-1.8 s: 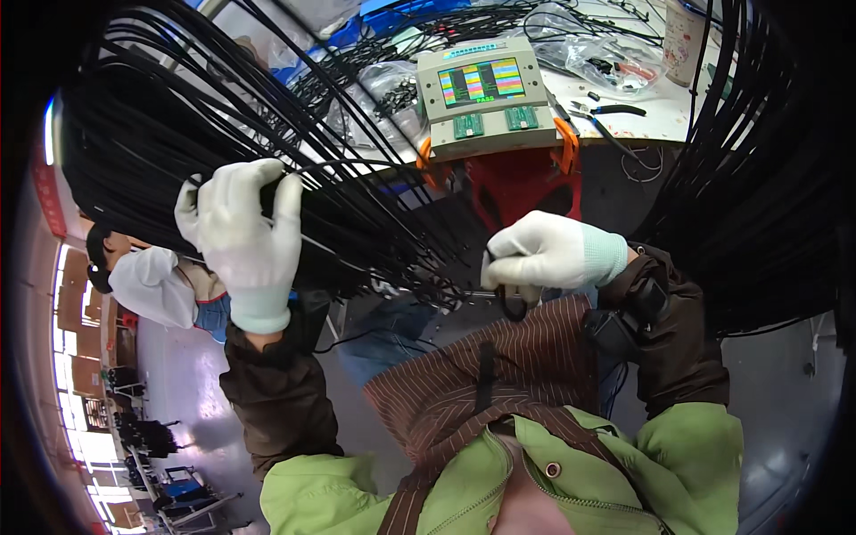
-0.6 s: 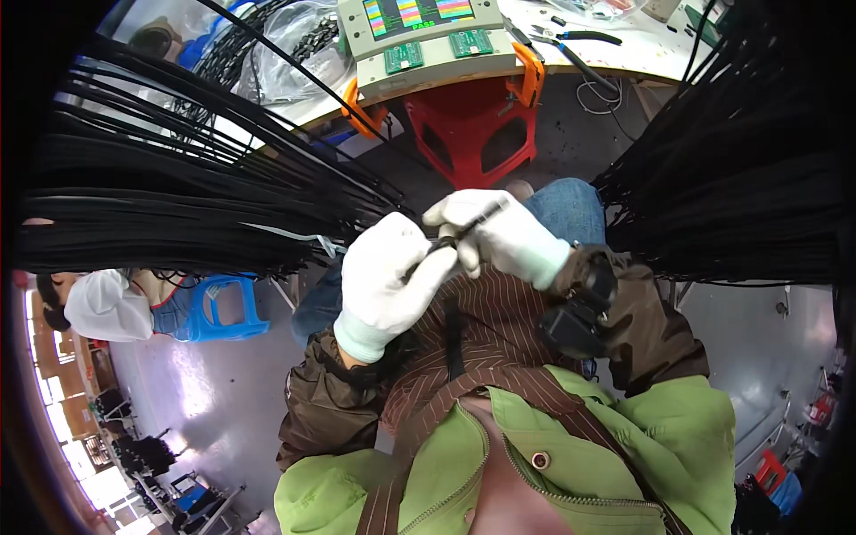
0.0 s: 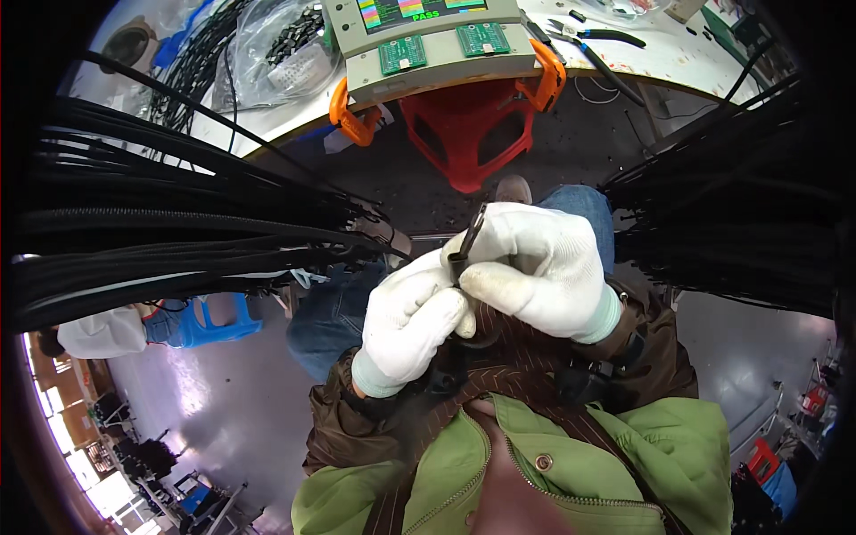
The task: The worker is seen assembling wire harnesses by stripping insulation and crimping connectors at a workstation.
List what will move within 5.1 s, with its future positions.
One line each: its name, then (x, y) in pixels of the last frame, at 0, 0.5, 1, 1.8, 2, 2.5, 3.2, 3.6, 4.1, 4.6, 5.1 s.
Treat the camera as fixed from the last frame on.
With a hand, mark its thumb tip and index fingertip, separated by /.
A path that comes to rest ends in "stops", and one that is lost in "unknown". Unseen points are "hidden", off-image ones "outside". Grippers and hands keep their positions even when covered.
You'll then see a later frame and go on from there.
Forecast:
black cable with connectors: (459, 262) (458, 271) (460, 257) (466, 278) (449, 283) (381, 202) (417, 79) (332, 81) (310, 90) (280, 68) (283, 64)
blue and black cutting pliers: (593, 45) (593, 45) (593, 45) (593, 45) (593, 45) (593, 45) (596, 66) (498, 103) (358, 92) (318, 64) (301, 61)
left hand: (457, 294)/(463, 317) (459, 287)/(447, 298) (453, 283)/(461, 266) (443, 294)/(461, 262) (440, 285)/(453, 251) (389, 209)/(412, 167) (453, 83)/(465, 62) (337, 97)/(334, 87) (312, 98)/(311, 75) (279, 82)/(279, 69) (277, 68)/(275, 69)
right hand: (471, 292)/(453, 267) (459, 286)/(445, 256) (494, 216)/(484, 198) (489, 232)/(489, 260) (491, 214)/(499, 228) (584, 95)/(604, 26) (607, 91)/(598, 27) (509, 144)/(480, 85) (368, 135)/(361, 107) (322, 95)/(348, 88) (303, 84)/(314, 88)

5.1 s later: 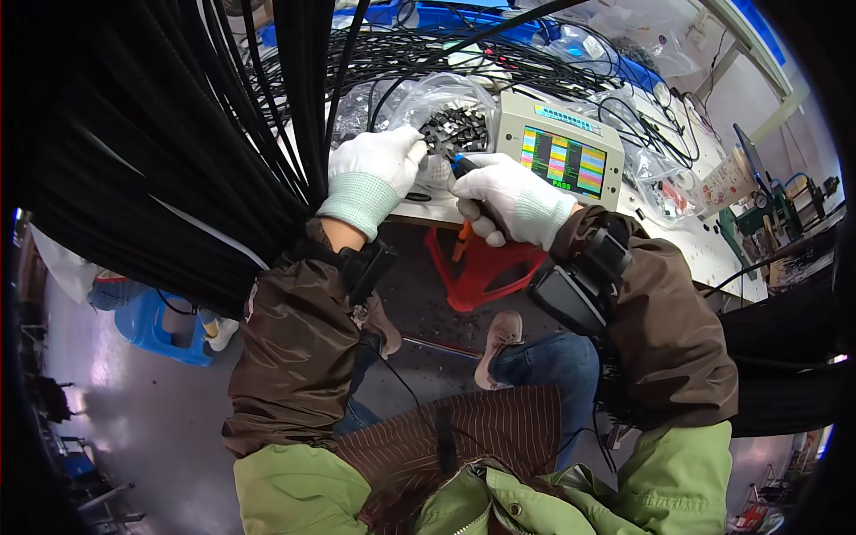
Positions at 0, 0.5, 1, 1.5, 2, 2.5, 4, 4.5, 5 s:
black cable with connectors: (423, 144) (464, 219) (516, 309) (520, 320) (501, 327) (503, 366) (493, 379) (492, 380) (527, 367)
blue and black cutting pliers: (461, 165) (559, 270) (632, 382) (635, 375) (616, 422) (651, 392) (612, 380) (606, 384) (599, 380)
left hand: (420, 147)/(409, 143) (450, 234)/(464, 206) (496, 317)/(515, 300) (502, 325)/(528, 312) (491, 337)/(485, 340) (512, 359)/(504, 376) (501, 370)/(494, 391) (500, 376)/(489, 393) (523, 370)/(515, 385)
right hand: (452, 187)/(452, 192) (529, 268)/(527, 228) (576, 346)/(575, 297) (574, 357)/(575, 324) (576, 358)/(578, 323) (588, 356)/(592, 320) (565, 377)/(566, 341) (555, 379)/(560, 341) (573, 368)/(573, 347)

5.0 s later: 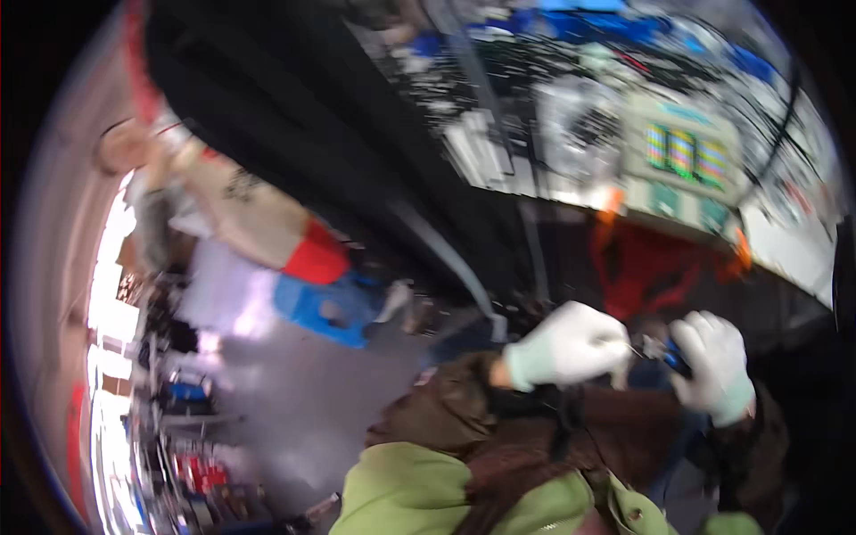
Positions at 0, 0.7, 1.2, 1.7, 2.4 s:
black cable with connectors: (629, 350) (621, 346) (615, 354) (615, 356) (606, 348)
blue and black cutting pliers: (670, 354) (674, 354) (671, 358) (660, 372) (660, 365)
left hand: (623, 351)/(615, 368) (609, 356)/(614, 348) (611, 362)/(616, 347) (610, 361)/(619, 348) (595, 352)/(613, 332)
right hand: (678, 366)/(680, 341) (675, 367)/(683, 318) (680, 377)/(688, 324) (659, 392)/(664, 367) (659, 381)/(671, 355)

